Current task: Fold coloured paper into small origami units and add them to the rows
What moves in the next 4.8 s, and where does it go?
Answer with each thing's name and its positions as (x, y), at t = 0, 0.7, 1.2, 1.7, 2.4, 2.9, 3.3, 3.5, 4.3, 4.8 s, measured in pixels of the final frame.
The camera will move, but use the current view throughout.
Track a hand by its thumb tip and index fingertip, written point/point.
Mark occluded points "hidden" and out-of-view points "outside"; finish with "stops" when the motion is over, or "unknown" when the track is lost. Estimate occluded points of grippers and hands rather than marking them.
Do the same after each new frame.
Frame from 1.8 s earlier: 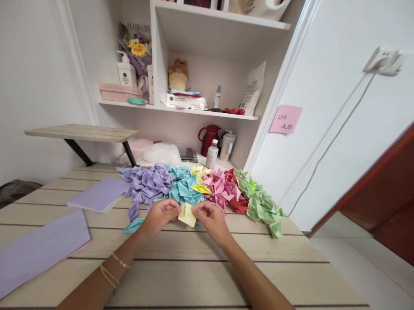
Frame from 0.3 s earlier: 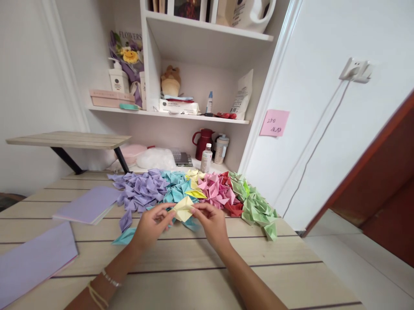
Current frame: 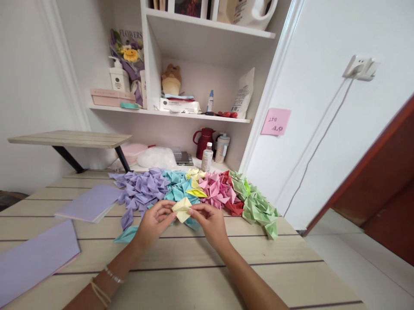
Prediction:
pale yellow origami paper: (182, 210) (183, 216) (181, 213) (182, 215) (181, 214) (180, 217) (183, 221) (186, 216) (180, 225) (181, 226)
left hand: (177, 215)/(175, 206) (177, 214)/(177, 210) (181, 222)/(179, 212) (180, 219)/(180, 212) (180, 216)/(185, 210) (178, 215)/(185, 209) (179, 216)/(184, 209) (182, 217)/(183, 213) (181, 222)/(184, 227) (181, 219)/(183, 222)
right hand: (191, 212)/(189, 210) (190, 213)/(187, 208) (185, 222)/(185, 210) (190, 219)/(184, 215) (182, 221)/(182, 212) (185, 217)/(182, 218) (187, 222)/(186, 216) (193, 218)/(190, 217) (188, 224)/(185, 223) (190, 224)/(187, 226)

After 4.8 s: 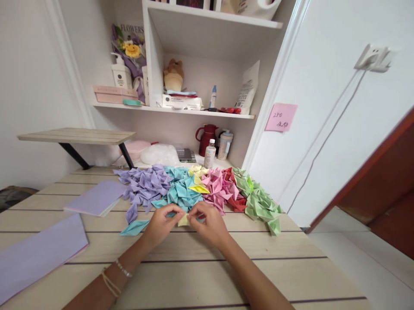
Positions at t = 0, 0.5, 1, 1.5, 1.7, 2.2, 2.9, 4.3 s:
pale yellow origami paper: (184, 220) (180, 220) (188, 207) (180, 208) (182, 208) (181, 205) hidden hidden
lavender origami sheet: (39, 251) (39, 251) (39, 251) (39, 251) (39, 251) (39, 251) (39, 251) (181, 210)
left hand: (184, 214)/(186, 217) (181, 210)/(182, 212) (180, 207)/(180, 200) (185, 213)/(184, 211) (184, 211)/(184, 207) (177, 205)/(177, 202) (177, 210)/(182, 208) (171, 208)/(158, 181)
right hand: (193, 219)/(189, 221) (188, 219)/(184, 216) (191, 210)/(189, 211) (187, 214)/(186, 206) (185, 217)/(186, 211) (192, 211)/(190, 206) (178, 197)/(176, 185) (207, 203)/(197, 199)

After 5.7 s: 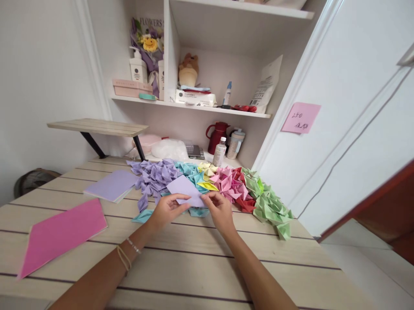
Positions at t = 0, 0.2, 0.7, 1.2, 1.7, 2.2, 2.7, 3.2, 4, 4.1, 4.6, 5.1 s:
lavender origami sheet: (186, 191) (189, 192) (193, 200) (192, 190) (194, 200) (193, 202) (195, 202) (196, 205) (194, 204) (193, 205) (195, 213) (195, 219)
left hand: (190, 207)/(190, 198) (188, 202)/(180, 183) (187, 201)/(188, 193) (187, 199)/(184, 188) (186, 200)/(185, 199) (188, 201)/(188, 200) (188, 201)/(189, 200) (189, 203)/(189, 201) (186, 199)/(184, 203) (186, 199)/(183, 203) (188, 200)/(189, 202) (190, 203)/(192, 204)
right hand: (202, 198)/(203, 198) (201, 201)/(202, 188) (198, 211)/(197, 193) (202, 199)/(202, 187) (200, 200)/(198, 198) (200, 200)/(197, 198) (201, 200)/(198, 193) (201, 200)/(203, 187) (199, 202)/(201, 196) (198, 205)/(199, 196) (199, 208)/(194, 202) (201, 211)/(193, 205)

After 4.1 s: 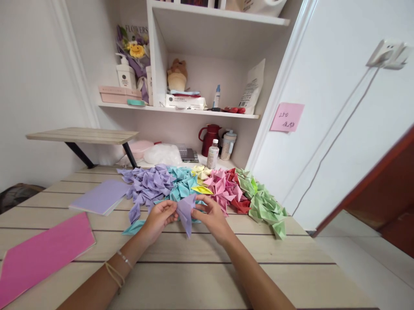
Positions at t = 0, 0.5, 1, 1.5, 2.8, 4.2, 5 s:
lavender origami sheet: (186, 212) (189, 220) (189, 227) (178, 220) (186, 206) (182, 204) (186, 206)
left hand: (179, 206)/(177, 210) (181, 207)/(182, 209) (183, 210)/(186, 211) (179, 205)/(179, 204) (175, 202)/(175, 200) (180, 210)/(178, 202) (180, 206)/(182, 203)
right hand: (191, 212)/(192, 203) (193, 215)/(187, 209) (196, 217)/(186, 212) (187, 225)/(182, 217) (199, 200)/(198, 198) (194, 207)/(190, 206) (193, 205)/(191, 201)

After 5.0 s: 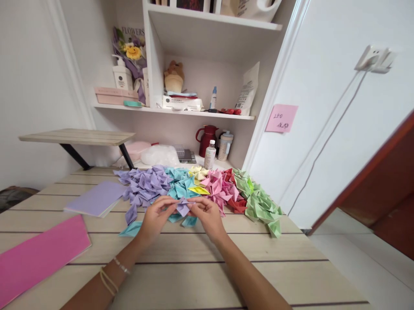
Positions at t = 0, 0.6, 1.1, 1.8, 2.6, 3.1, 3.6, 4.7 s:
right hand: (190, 206)/(187, 202) (183, 217)/(184, 207) (186, 213)/(184, 203) (188, 212)/(186, 200) (187, 212)/(188, 201) (188, 211)/(190, 196) (188, 208)/(190, 200) (190, 211)/(184, 205)

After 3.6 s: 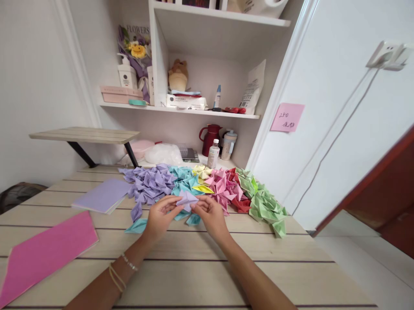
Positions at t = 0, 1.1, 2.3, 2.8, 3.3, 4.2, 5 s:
lavender origami sheet: (187, 201) (184, 206) (186, 207) (189, 205) (188, 205) (181, 221) (185, 210)
left hand: (183, 208)/(182, 198) (183, 209)/(186, 204) (184, 210)/(183, 199) (184, 208)/(185, 204) (185, 209)/(186, 204) (185, 208)/(186, 213) (186, 211)/(186, 207)
right hand: (193, 206)/(194, 198) (195, 209)/(188, 203) (192, 213)/(186, 200) (194, 204)/(194, 204) (190, 209)/(190, 199) (191, 220)/(187, 222) (192, 213)/(189, 213)

